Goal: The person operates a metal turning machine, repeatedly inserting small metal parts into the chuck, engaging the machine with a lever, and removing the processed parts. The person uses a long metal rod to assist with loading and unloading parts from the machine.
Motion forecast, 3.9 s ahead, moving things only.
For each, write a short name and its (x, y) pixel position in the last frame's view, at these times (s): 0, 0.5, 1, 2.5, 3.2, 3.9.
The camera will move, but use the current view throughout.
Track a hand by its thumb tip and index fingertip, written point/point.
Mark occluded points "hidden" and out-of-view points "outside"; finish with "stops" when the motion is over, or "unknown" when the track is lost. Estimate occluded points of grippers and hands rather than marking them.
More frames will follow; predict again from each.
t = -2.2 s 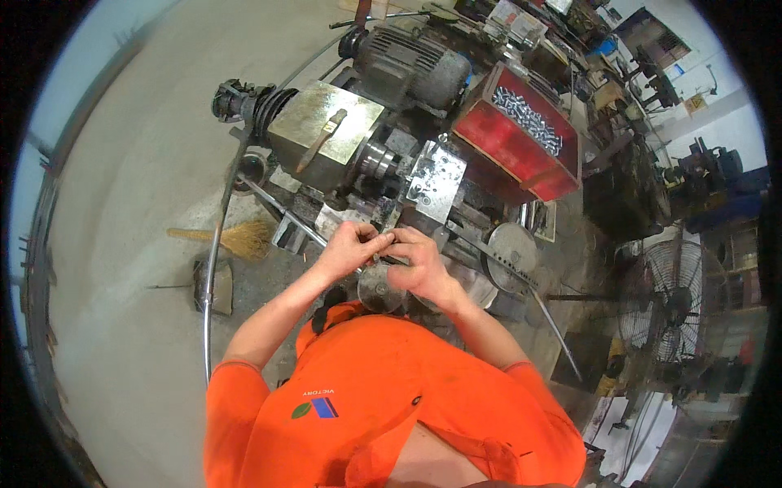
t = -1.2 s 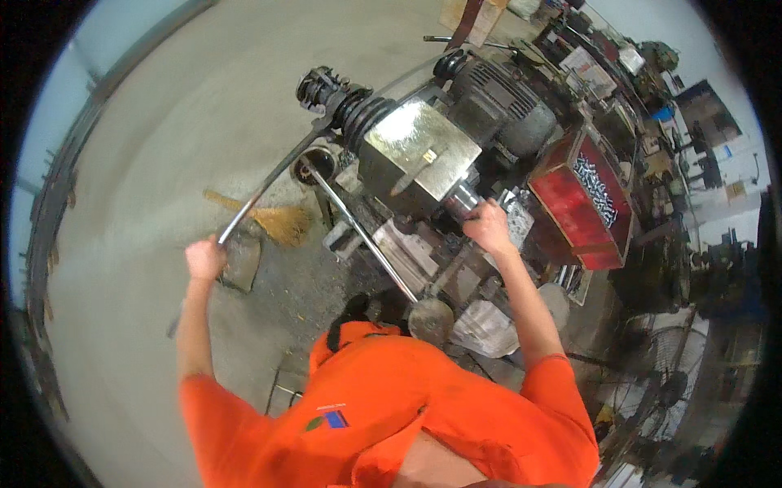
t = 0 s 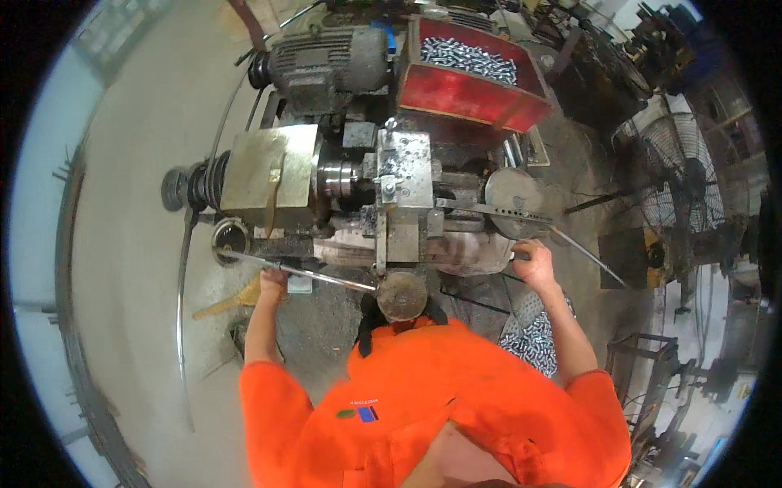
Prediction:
long curved steel clamping lever: (181, 299) (181, 299) (181, 299) (181, 299) (181, 299) (207, 327)
steel feed lever with large disc: (589, 255) (581, 250) (535, 286) (582, 260) stops
left hand: (282, 283)/(281, 280) (269, 279)/(266, 276) (265, 255)/(268, 261) (299, 279)/(290, 275) (289, 290)/(282, 291) (220, 363)/(217, 373)
right hand: (518, 261)/(514, 247) (574, 258)/(578, 244) (529, 308)/(536, 303) (506, 336)/(508, 335) (491, 218)/(486, 201) (360, 192)/(360, 187)

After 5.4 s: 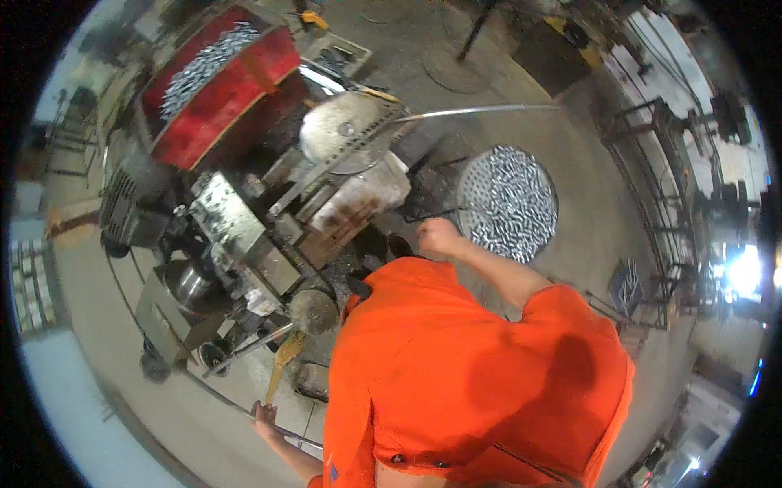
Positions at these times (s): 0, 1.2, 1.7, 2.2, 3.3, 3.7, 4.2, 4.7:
long curved steel clamping lever: (244, 412) (246, 417) (246, 417) (246, 417) (227, 435) (234, 427) stops
steel feed lever with large disc: (477, 110) (477, 110) (477, 110) (477, 110) (477, 110) (477, 110) (472, 106) (451, 189)
steel tool slide block: (229, 216) (229, 216) (229, 216) (229, 216) (229, 216) (229, 216) (250, 205) (229, 222)
small silver metal part: hidden (316, 246) (277, 320) (213, 256) (207, 266) stops
left hand: (260, 407)/(260, 403) (260, 324)/(251, 315) (284, 309)/(287, 313) (262, 430)/(248, 426) (250, 429)/(245, 429) (284, 342)/(279, 340) (255, 364)/(260, 364) (242, 349)/(251, 353)
right hand: (419, 243)/(420, 236) (360, 260)/(329, 251) (310, 317)/(291, 317) (226, 256)/(222, 252) (233, 265)/(220, 262) (343, 211)/(327, 200) (484, 117)/(486, 103) (475, 213)/(480, 207)

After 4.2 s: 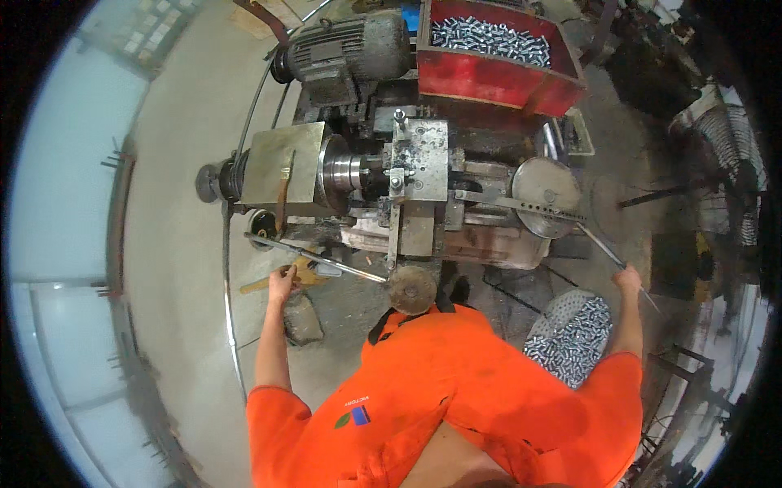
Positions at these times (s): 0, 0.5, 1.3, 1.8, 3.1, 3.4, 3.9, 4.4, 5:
long curved steel clamping lever: (229, 299) (229, 299) (229, 299) (229, 299) (238, 306) (264, 297) (247, 260) stops
steel feed lever with large disc: (617, 260) (559, 300) (614, 252) (621, 264) stops
left hand: (295, 265)/(295, 268) (302, 246)/(305, 256) (305, 246)/(312, 258) (326, 268)/(317, 266) (231, 334)/(242, 341) (271, 341)/(279, 348) (290, 264)/(291, 248) outside (412, 308)/(423, 296)
right hand: (616, 274)/(624, 265) (553, 328)/(559, 328) (616, 265)/(628, 258) (539, 340)/(546, 334) (374, 182)/(376, 175) (380, 184)/(384, 174) (447, 180)/(431, 147) (534, 324)/(536, 311) (530, 353)/(533, 348)

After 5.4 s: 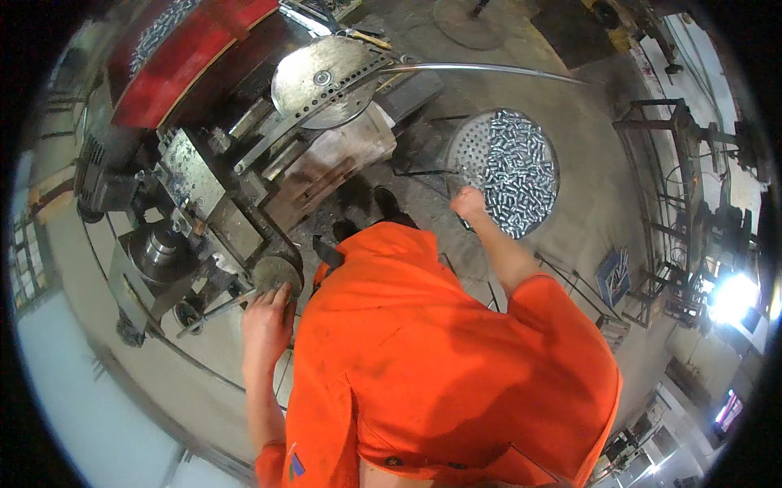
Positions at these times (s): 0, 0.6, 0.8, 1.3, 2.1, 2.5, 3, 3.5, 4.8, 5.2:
long curved steel clamping lever: (195, 362) (195, 362) (195, 362) (195, 362) (226, 359) (214, 381) (210, 387) stops
steel feed lever with large disc: (486, 67) (486, 67) (486, 67) (486, 67) (486, 67) (486, 67) (486, 67) (479, 64) (450, 119) (491, 59)
small silver metal part: hidden (344, 206) (270, 268) (237, 298) (178, 217) (176, 220) (172, 228) stops
left hand: (290, 305)/(287, 286) (284, 272)/(296, 270) (262, 261)/(287, 257) (249, 301)/(246, 291) (264, 380)/(262, 382) (237, 402)/(230, 399) (258, 292)/(254, 292) (234, 311)/(229, 310) (209, 304)/(219, 308) (208, 312)/(222, 306)
right hand: (456, 202)/(461, 198) (373, 212)/(357, 206) (313, 264)/(284, 265) (267, 288)/(253, 284) (194, 215)/(192, 212) (195, 216)/(189, 212) (275, 220)/(252, 210) (473, 80)/(469, 55) (479, 142)/(485, 134) (468, 72)/(473, 41)

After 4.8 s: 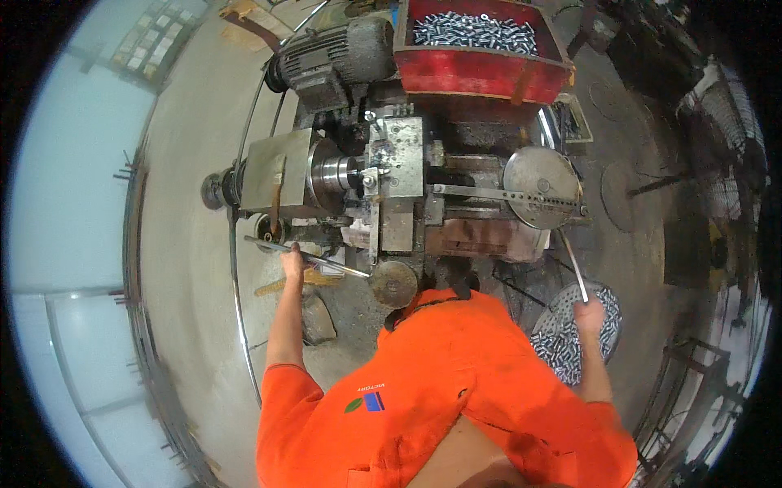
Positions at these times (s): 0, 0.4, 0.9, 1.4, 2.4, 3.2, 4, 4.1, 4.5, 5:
long curved steel clamping lever: (237, 299) (237, 299) (237, 299) (237, 299) (248, 295) (261, 271) (243, 251) (242, 255) (247, 268) (248, 274)
steel feed lever with large disc: (578, 274) (633, 255) (630, 262) stops
left hand: (300, 236)/(302, 246) (295, 241)/(307, 248) (341, 259)/(336, 263) (339, 264)/(333, 264) (245, 323)/(258, 332) (266, 292)/(268, 301) (258, 277)/(258, 279) (257, 279)/(257, 280) (259, 298)/(258, 296) (259, 300)/(255, 299)
right hand: (582, 304)/(589, 302) (612, 251)/(631, 232) (555, 315)/(563, 301) (319, 288)/(284, 257) (368, 182)/(369, 178) (438, 118)/(422, 83) (545, 347)/(551, 345) (547, 346)/(553, 344) (538, 353)/(542, 344) (541, 331)/(543, 328)

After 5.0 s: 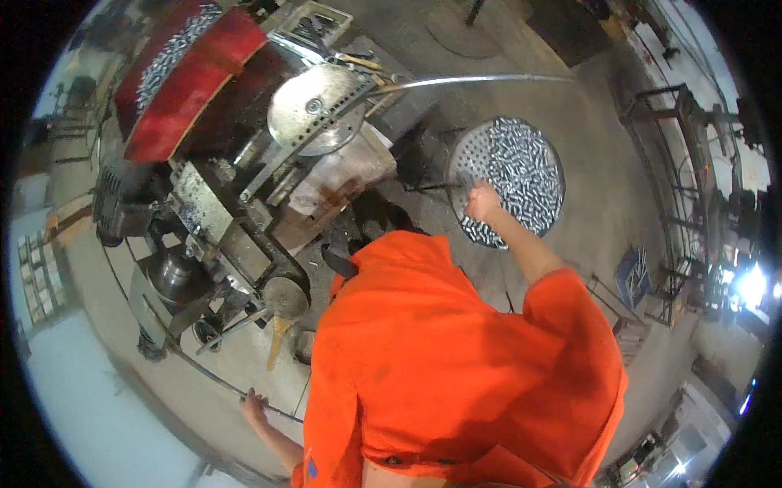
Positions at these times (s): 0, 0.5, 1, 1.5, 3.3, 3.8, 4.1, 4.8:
long curved steel clamping lever: (224, 383) (226, 401) stops
steel feed lever with large disc: (479, 78) (479, 78) (479, 78) hidden (468, 78) (486, 105) (441, 168) (474, 118)
steel tool slide block: (202, 204) (202, 204) (202, 204) (202, 204) (202, 204) (208, 200) (212, 197) (223, 191)
small silver metal part: (477, 185) (252, 284) (235, 307) (193, 241) (187, 250) stops
left hand: (251, 391)/(249, 392) (243, 281)/(271, 273) (246, 298)/(250, 295) (253, 405)/(243, 401) (259, 318)/(253, 320) (225, 332)/(235, 330) (227, 321)/(237, 322) (229, 318)/(242, 321)
right hand: (469, 205)/(470, 200) (287, 285)/(267, 288) (265, 301)/(251, 301) (203, 239)/(203, 235) (436, 109)/(425, 82) (494, 120)/(500, 110) (457, 202)/(466, 196) (493, 133)/(499, 122)

